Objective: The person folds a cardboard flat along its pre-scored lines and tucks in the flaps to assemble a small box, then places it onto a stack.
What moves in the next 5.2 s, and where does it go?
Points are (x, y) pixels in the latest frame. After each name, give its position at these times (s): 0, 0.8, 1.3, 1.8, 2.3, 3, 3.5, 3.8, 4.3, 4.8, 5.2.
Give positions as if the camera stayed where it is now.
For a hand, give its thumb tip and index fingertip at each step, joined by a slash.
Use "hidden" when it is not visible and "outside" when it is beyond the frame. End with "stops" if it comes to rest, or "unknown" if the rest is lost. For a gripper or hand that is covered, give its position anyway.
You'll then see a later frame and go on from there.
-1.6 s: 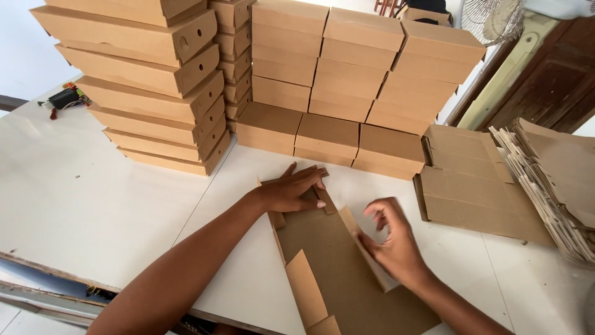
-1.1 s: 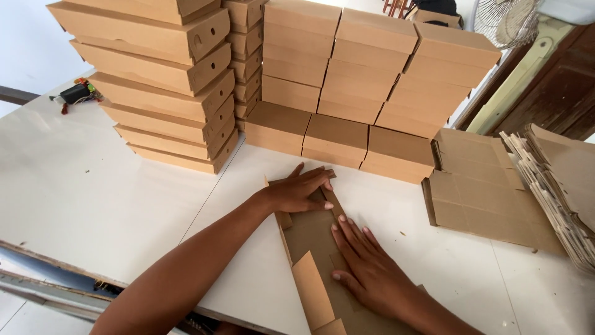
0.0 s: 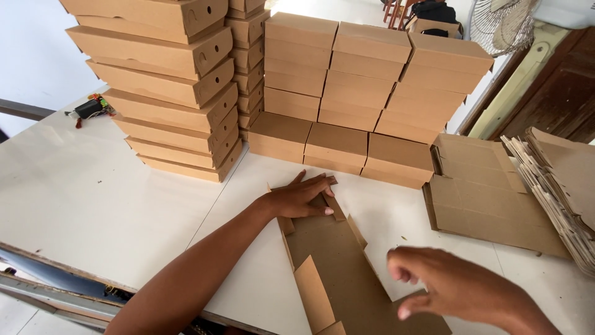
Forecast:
brown cardboard box folded from a flat: (333, 262) (330, 261) (329, 259) (335, 260) (332, 259) (370, 263) (379, 270) (383, 276) (375, 272) (383, 268) (379, 260)
left hand: (331, 211)/(330, 202) (331, 212)/(332, 202) (332, 212)/(332, 202) (333, 210)/(335, 201) (343, 210)/(338, 204) (337, 187)/(344, 175) (377, 289)/(401, 256) outside outside/(381, 309) outside/(373, 296) outside/(366, 291)
right hand: (401, 317)/(411, 290) (399, 327)/(397, 325) (362, 317)/(344, 272) (420, 267)/(396, 249) (362, 296)/(347, 257) (364, 320)/(384, 265) (374, 319)/(380, 273) outside/(372, 292) outside/(354, 311) outside/(389, 305) outside/(390, 299)

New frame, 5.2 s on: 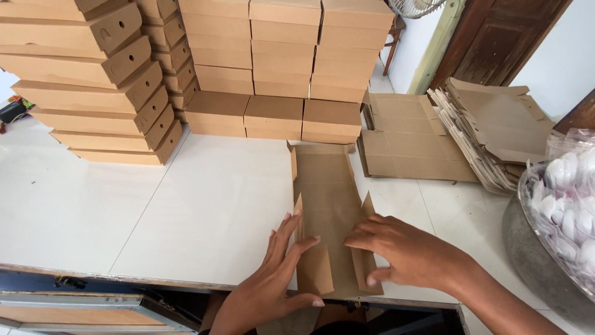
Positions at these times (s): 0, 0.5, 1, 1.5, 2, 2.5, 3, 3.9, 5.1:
brown cardboard box folded from a flat: (331, 214) (331, 215) (329, 202) (341, 197) (350, 204) (366, 196) (373, 188) (367, 188) (367, 192)
left hand: (327, 300)/(321, 243) (319, 301)/(343, 230) (303, 227)/(328, 185) (301, 216)/(302, 172) (313, 214)/(307, 172) (336, 191)/(334, 164) (333, 164)/(336, 126) (336, 166)/(340, 134) (332, 167)/(335, 134)
right hand: (369, 288)/(346, 248) (354, 290)/(346, 246) (364, 208)/(356, 181) (382, 214)/(381, 176) (388, 219)/(378, 181) (397, 196)/(397, 167) (416, 185)/(449, 141) (418, 190)/(447, 151) (423, 179)/(460, 151)

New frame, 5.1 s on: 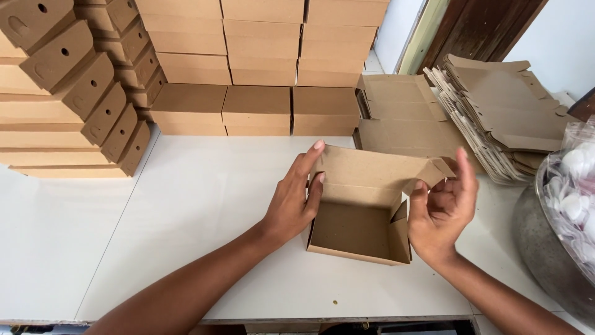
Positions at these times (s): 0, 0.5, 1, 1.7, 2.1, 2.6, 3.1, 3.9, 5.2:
brown cardboard box folded from a flat: (361, 207) (354, 208) (357, 206) (358, 211) (353, 210) (355, 192) (365, 198) (358, 185) (373, 203)
left hand: (318, 177)/(320, 141) (311, 172)/(304, 137) (320, 181)/(329, 156) (310, 173)/(326, 153) (305, 168)/(315, 152) (308, 165)/(318, 146) (323, 179)/(326, 152) (314, 162)/(319, 142) (340, 268)/(342, 155)
right hand: (423, 185)/(467, 156) (428, 167)/(446, 138) (434, 153)/(437, 138) (444, 147)/(439, 142) (416, 264)/(402, 170) (389, 198)/(379, 177) (400, 195)/(391, 176) (403, 170)/(395, 184) (412, 179)/(403, 157)

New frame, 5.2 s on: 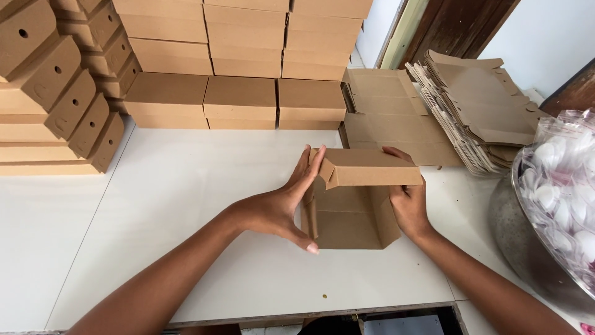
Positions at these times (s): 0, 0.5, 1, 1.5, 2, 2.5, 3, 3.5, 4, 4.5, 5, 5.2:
brown cardboard box folded from a flat: (355, 195) (350, 183) (350, 185) (352, 184) (339, 182) (337, 185) (348, 177) (338, 179) (334, 178) stops
left hand: (324, 261)/(325, 147) (313, 178)/(314, 151) (310, 177)/(312, 155) (310, 177)/(312, 157) (297, 176)/(306, 149) (293, 176)/(308, 142) (299, 196)/(311, 147) (308, 207)/(311, 143) (292, 204)/(308, 153) (311, 201)/(309, 146) (290, 192)/(309, 154) (293, 189)/(309, 153)
right hand: (393, 171)/(384, 150) (400, 158)/(386, 156) (406, 154)/(396, 160) (393, 160)/(396, 160) (377, 202)/(376, 144) (372, 219)/(375, 160) (389, 201)/(379, 164) (378, 213)/(368, 165) (368, 205)/(358, 181) (367, 202)/(358, 178) (374, 200)/(379, 166) (371, 199)/(374, 166)

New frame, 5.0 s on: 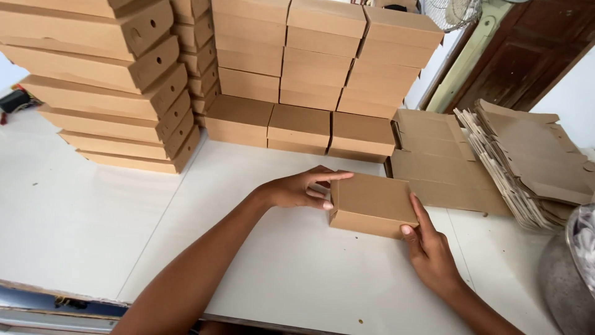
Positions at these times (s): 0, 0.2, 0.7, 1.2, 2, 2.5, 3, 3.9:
brown cardboard box folded from a flat: (372, 205) (368, 201) (364, 201) (356, 207) (238, 99) (221, 88) (221, 88) (227, 93)
left hand: (330, 205)/(351, 175) (333, 204)/(351, 173) (320, 205)/(348, 174) (333, 206)/(348, 165) (327, 180)/(329, 184) (324, 184)/(325, 182) (322, 185)/(325, 181) (328, 183)/(331, 187)
right hand: (407, 227)/(415, 196) (405, 225)/(411, 195) (406, 225)/(408, 197) (401, 224)/(403, 198) (281, 112)/(281, 93) (258, 110)/(257, 88) (265, 108)/(258, 87) (414, 197)/(430, 171)

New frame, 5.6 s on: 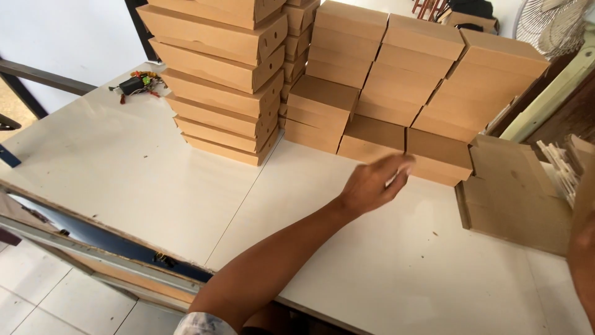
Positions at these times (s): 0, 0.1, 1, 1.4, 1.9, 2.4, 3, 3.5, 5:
flat brown cardboard box blank: hidden (544, 156) (395, 256) (387, 252) (385, 254) (385, 248) (391, 257) (386, 257) (402, 252)
left hand: (401, 168)/(409, 167) (407, 161)/(411, 150) (366, 304)/(360, 263) (318, 292)/(344, 278) (327, 293)/(330, 293) (358, 324)/(358, 268) (355, 326)/(355, 274) outside/(351, 264) (369, 262)/(375, 235)

